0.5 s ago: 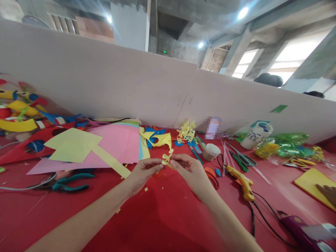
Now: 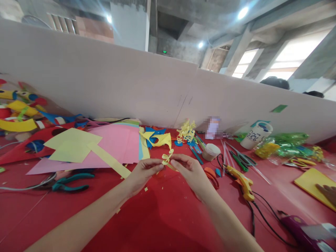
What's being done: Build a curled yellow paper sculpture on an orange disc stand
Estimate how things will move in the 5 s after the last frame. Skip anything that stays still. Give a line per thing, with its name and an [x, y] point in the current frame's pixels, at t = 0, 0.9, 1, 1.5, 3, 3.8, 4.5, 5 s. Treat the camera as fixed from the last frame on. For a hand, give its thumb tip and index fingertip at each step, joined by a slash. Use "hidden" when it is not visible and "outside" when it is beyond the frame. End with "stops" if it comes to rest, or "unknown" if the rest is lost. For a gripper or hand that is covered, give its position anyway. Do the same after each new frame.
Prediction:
curled yellow paper sculpture on a stick with orange disc base: [165, 161] [159, 158] [157, 157] [157, 157] [158, 158] stops
yellow hot glue gun: [242, 183] [242, 183] [242, 183] [243, 181] [179, 168] [178, 168] [197, 166] [240, 185]
left hand: [165, 167]/[165, 164] [158, 160]/[159, 160] [157, 159]/[158, 159] [156, 158]/[157, 156] [158, 158]/[159, 159] [157, 158]/[158, 157] [156, 158]/[157, 156] [158, 160]/[158, 159]
right hand: [171, 161]/[168, 158] [203, 150]/[201, 150] [233, 151]/[233, 152] [241, 181]/[247, 191] [175, 174]/[175, 174] [176, 175]/[175, 172] [193, 173]/[192, 176] [231, 173]/[235, 177]

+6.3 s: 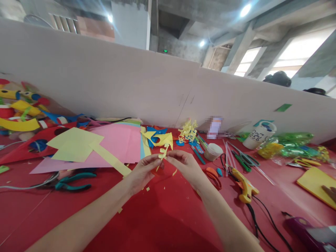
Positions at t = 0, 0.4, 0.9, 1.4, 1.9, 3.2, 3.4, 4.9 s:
right hand: [166, 158]/[165, 157] [165, 158]/[167, 158] [175, 160]/[175, 158] [169, 158]/[167, 159] [171, 158]/[168, 158] [165, 161]/[164, 159] [165, 161]/[164, 159] unknown

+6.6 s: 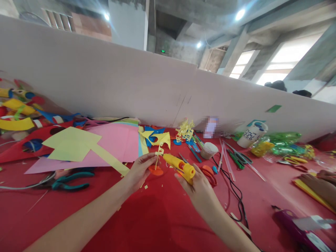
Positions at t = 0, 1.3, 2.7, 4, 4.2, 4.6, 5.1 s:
yellow hot glue gun: [180, 167] [180, 166] [239, 182] [240, 179] stops
right hand: [178, 173]/[179, 172] [178, 171]/[180, 171] [219, 165]/[224, 171] [163, 159]/[161, 157] [162, 159]/[161, 158] [163, 158]/[162, 160] [163, 158]/[164, 160]

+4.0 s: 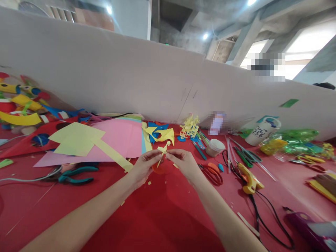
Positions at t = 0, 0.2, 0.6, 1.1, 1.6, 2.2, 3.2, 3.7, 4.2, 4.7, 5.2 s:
left hand: [162, 156]/[162, 153] [163, 157]/[162, 153] [163, 157]/[163, 153] [164, 158]/[164, 154] [161, 156]/[161, 153] [163, 159]/[164, 154] [163, 160]/[163, 156] stops
right hand: [166, 155]/[164, 153] [166, 155]/[164, 155] [166, 154]/[165, 156] [166, 155]/[167, 157] [168, 154]/[168, 157] [167, 154]/[168, 153] [169, 154]/[170, 151] [169, 155]/[167, 152] [169, 157]/[167, 152] [168, 157]/[166, 153] [174, 150]/[170, 149]

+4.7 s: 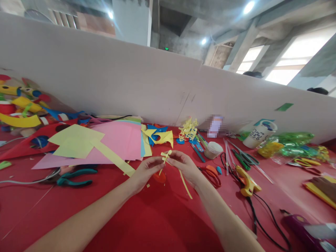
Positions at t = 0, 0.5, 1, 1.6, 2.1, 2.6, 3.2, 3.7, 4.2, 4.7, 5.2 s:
curled yellow paper sculpture on a stick with orange disc base: [164, 161] [163, 161] [161, 158] [160, 157] [162, 161] [166, 168] [173, 174] [169, 164] [164, 159] [165, 159] [161, 154]
left hand: [165, 165]/[167, 161] [164, 163]/[165, 160] [162, 160]/[161, 157] [160, 159]/[159, 157] [162, 163]/[161, 159] [166, 172]/[164, 167] [172, 176]/[174, 169] [169, 169]/[169, 154] [165, 162]/[164, 158] [165, 162]/[165, 159] [158, 157]/[161, 154]
right hand: [167, 160]/[165, 155] [173, 153]/[169, 152] [172, 154]/[171, 157] [177, 168]/[168, 170] [180, 171]/[166, 170] [167, 169]/[166, 170] [176, 166]/[167, 158] [170, 166]/[170, 167] [169, 164]/[168, 163] [170, 164]/[169, 164] [221, 170]/[222, 173]

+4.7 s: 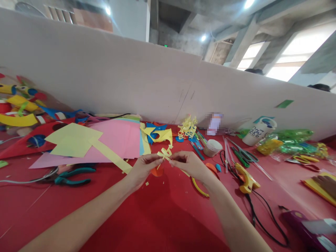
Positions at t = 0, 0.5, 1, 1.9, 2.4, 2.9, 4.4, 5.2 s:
curled yellow paper sculpture on a stick with orange disc base: [163, 157] [159, 153] [163, 154] [170, 159] [169, 159] [169, 159] [171, 166] [172, 169]
left hand: [163, 160]/[164, 157] [156, 155]/[160, 152] [162, 157]/[162, 154] [169, 163]/[170, 159] [169, 163]/[169, 160] [168, 163]/[168, 159] [166, 167]/[173, 165] [173, 172]/[173, 169]
right hand: [168, 162]/[168, 162] [220, 168]/[221, 171] [212, 176]/[212, 178] [172, 163]/[173, 161] [173, 162]/[174, 164] [173, 162]/[175, 165] [173, 165]/[171, 160] [183, 157]/[177, 153]

